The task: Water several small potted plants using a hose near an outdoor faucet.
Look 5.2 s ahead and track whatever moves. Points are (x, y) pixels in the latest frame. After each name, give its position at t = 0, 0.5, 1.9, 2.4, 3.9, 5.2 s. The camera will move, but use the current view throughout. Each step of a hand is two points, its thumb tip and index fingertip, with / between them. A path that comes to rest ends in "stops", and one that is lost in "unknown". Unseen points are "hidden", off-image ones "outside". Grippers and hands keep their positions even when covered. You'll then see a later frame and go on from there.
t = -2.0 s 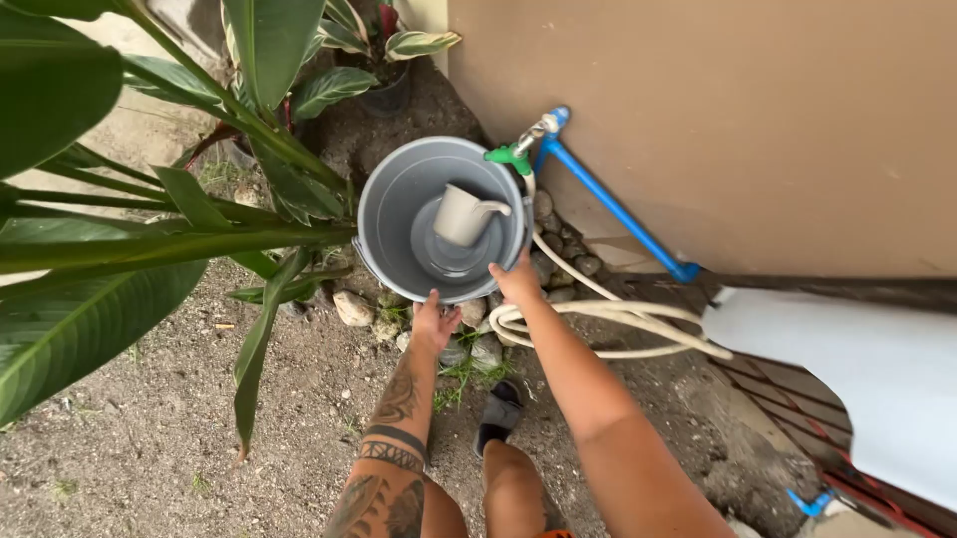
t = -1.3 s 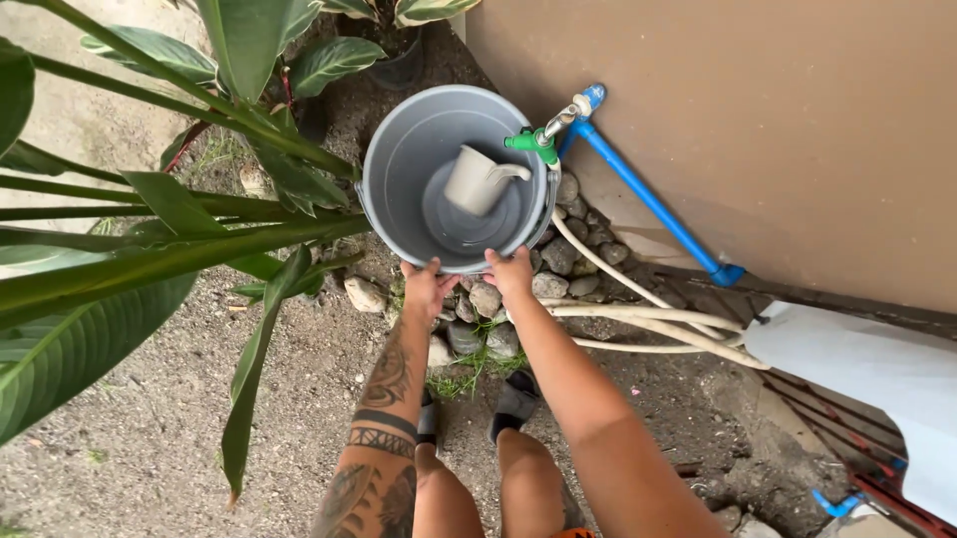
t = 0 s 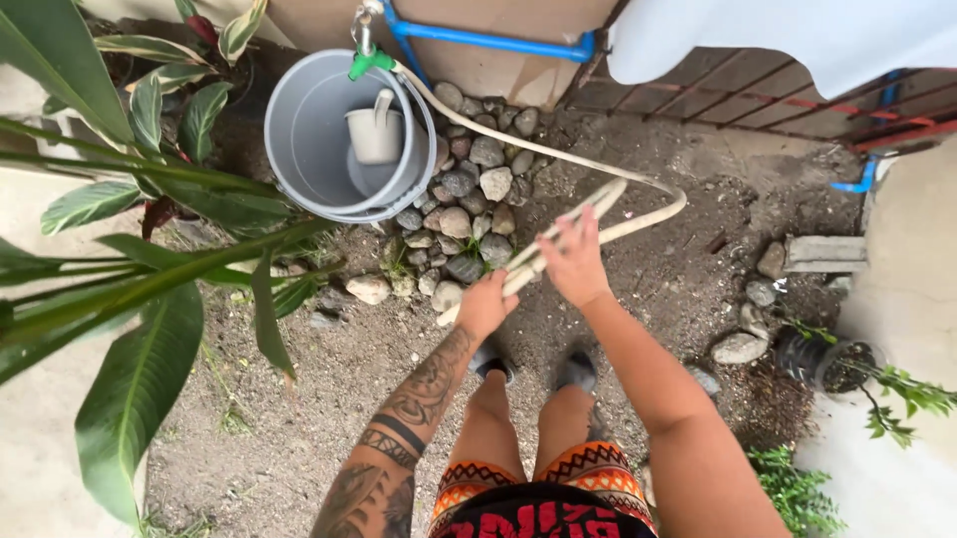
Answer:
cream garden hose: (553, 248) (536, 302) (507, 415) (366, 351) (159, 93) (169, 137)
metal faucet handle: (368, 7) (368, 7) (368, 7) (368, 7) outside outside
left hand: (516, 298)/(505, 272) (454, 281)/(455, 268) (381, 322)/(399, 336) (365, 356)/(363, 337) (311, 227)/(320, 253) (320, 237)/(330, 262)
right hand: (539, 253)/(540, 242) (589, 264)/(585, 257) (626, 226)/(618, 230) (434, 78)/(432, 85) outside (335, 29)/outside

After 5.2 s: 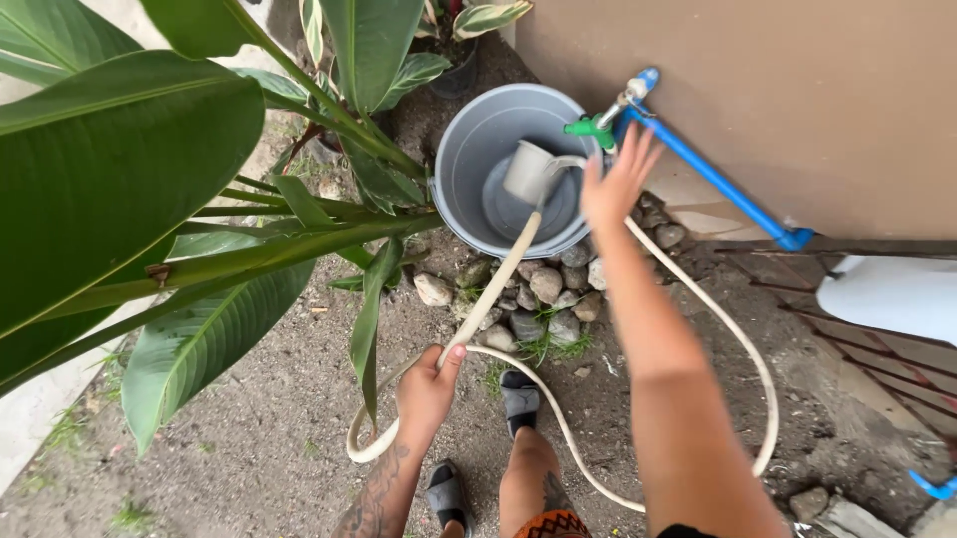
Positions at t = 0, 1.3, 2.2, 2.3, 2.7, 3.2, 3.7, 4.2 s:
cream garden hose: (456, 341) (419, 490) (228, 523) (198, 513) (121, 438) (84, 411) (156, 486) (335, 537)
left hand: (461, 349)/(451, 369) (351, 518)/(339, 478) outside/(73, 515) outside/(33, 508) outside outside/(21, 340) (75, 428)/(118, 404) (354, 513)/(384, 485)
right hand: (589, 159)/(635, 119) (442, 434)/(426, 416) (220, 459)/(227, 442) (197, 442)/(204, 427) (128, 363)/(140, 358) (115, 365)/(132, 358) (143, 493)/(174, 471) (393, 530)/(410, 491)

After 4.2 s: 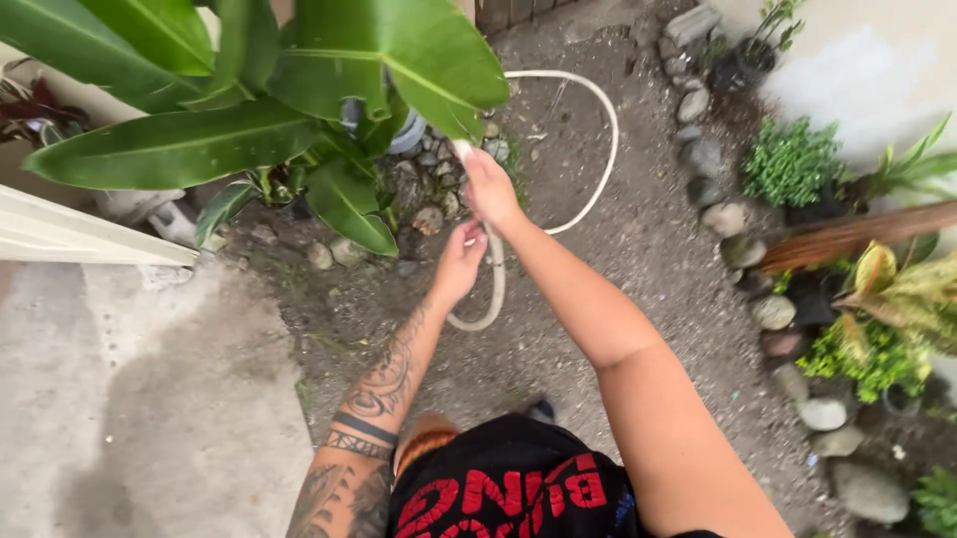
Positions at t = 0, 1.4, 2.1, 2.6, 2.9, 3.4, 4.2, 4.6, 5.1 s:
cream garden hose: (495, 254) outside (361, 44) (396, 52) (403, 62) (408, 62) stops
left hand: (484, 236)/(478, 218) (423, 26)/(439, 37) (364, 36)/(379, 54) (392, 40)/(398, 59) (400, 49)/(409, 70) (405, 48)/(414, 70) (409, 46)/(417, 67) stops
right hand: (470, 153)/(458, 149) outside outside outside outside outside outside outside (316, 6)/outside

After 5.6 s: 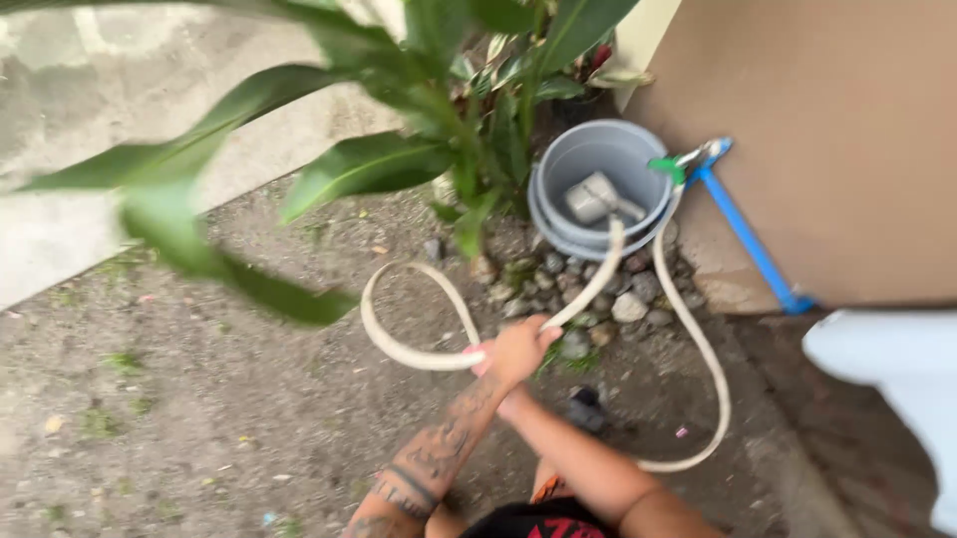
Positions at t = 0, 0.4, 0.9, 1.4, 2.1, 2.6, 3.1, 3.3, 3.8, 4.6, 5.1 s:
cream garden hose: (486, 356) (534, 313) (508, 352) (432, 332) (291, 259) (312, 69) outside outside outside outside outside
left hand: (558, 330)/(549, 321) (439, 382)/(440, 356) (301, 368)/(311, 355) (224, 264)/(242, 258) (158, 137)/(186, 142) outside outside outside outside outside outside
right hand: (477, 359)/(472, 351) (584, 285)/(570, 297) (545, 310)/(543, 320) (495, 296)/(484, 287) (269, 268)/(268, 270) (301, 70)/(299, 73) outside outside outside outside outside

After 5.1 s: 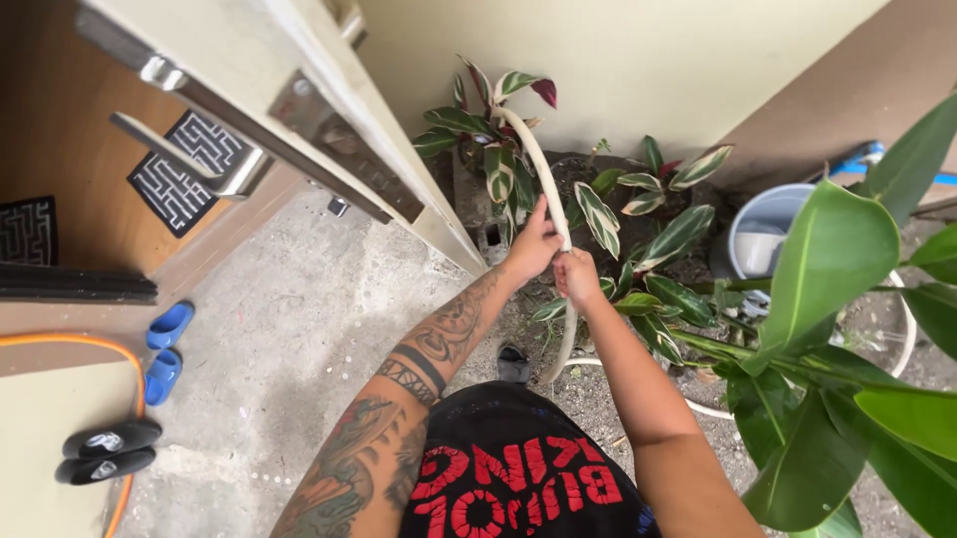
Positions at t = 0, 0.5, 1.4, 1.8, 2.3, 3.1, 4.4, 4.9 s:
cream garden hose: (564, 242) (555, 244) (572, 215) (569, 208) (566, 209) (563, 209) (561, 215) (579, 218)
left hand: (561, 236)/(542, 195) (555, 242)/(529, 201) (570, 218)/(543, 180) (569, 225)/(554, 186) (566, 227)/(554, 188) (564, 232)/(551, 191) (562, 237)/(550, 193) (565, 247)/(557, 207)
right hand: (556, 258)/(561, 263) (550, 262)/(555, 269) (567, 220)/(572, 233) (565, 214)/(567, 223) (562, 216)/(563, 226) (559, 219)/(560, 227) (557, 223)/(556, 231) (571, 227)/(570, 234)

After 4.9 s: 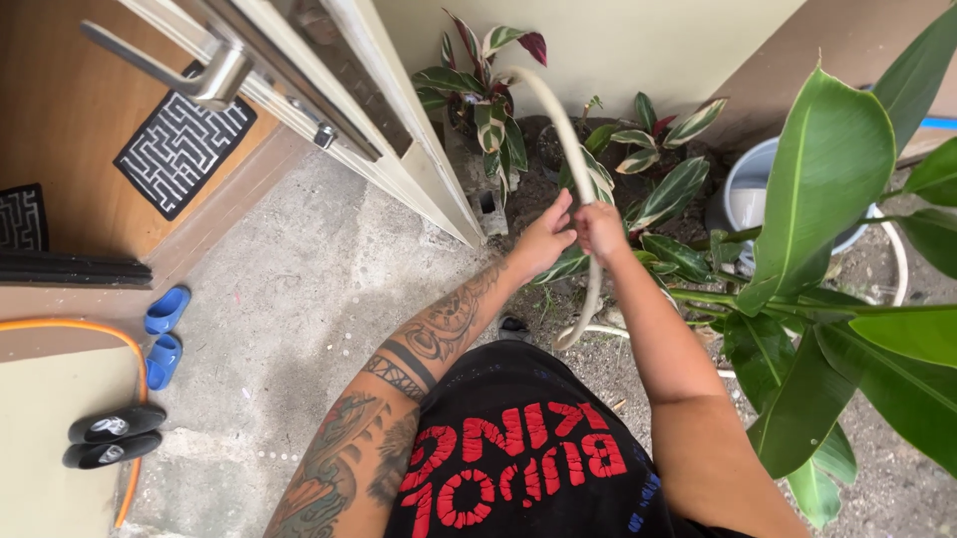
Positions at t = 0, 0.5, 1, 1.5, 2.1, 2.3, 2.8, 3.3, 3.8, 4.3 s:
cream garden hose: (588, 202) (663, 227) (665, 242) (652, 239) (652, 247) (655, 245) (661, 246) (663, 252) (665, 256) (664, 260)
left hand: (573, 231)/(565, 190) (557, 236)/(561, 210) (552, 236)/(556, 212) (553, 242)/(555, 219) (576, 266)/(576, 244) (592, 269)/(594, 245) (590, 283)/(592, 260) stops
right hand: (579, 211)/(578, 218) (652, 234)/(656, 242) (652, 250)/(655, 257) (640, 246)/(644, 254) (640, 252)/(643, 261) (643, 250)/(648, 259) (650, 251)/(653, 259) (651, 258)/(655, 267) (651, 262)/(655, 271) (651, 266)/(654, 275)

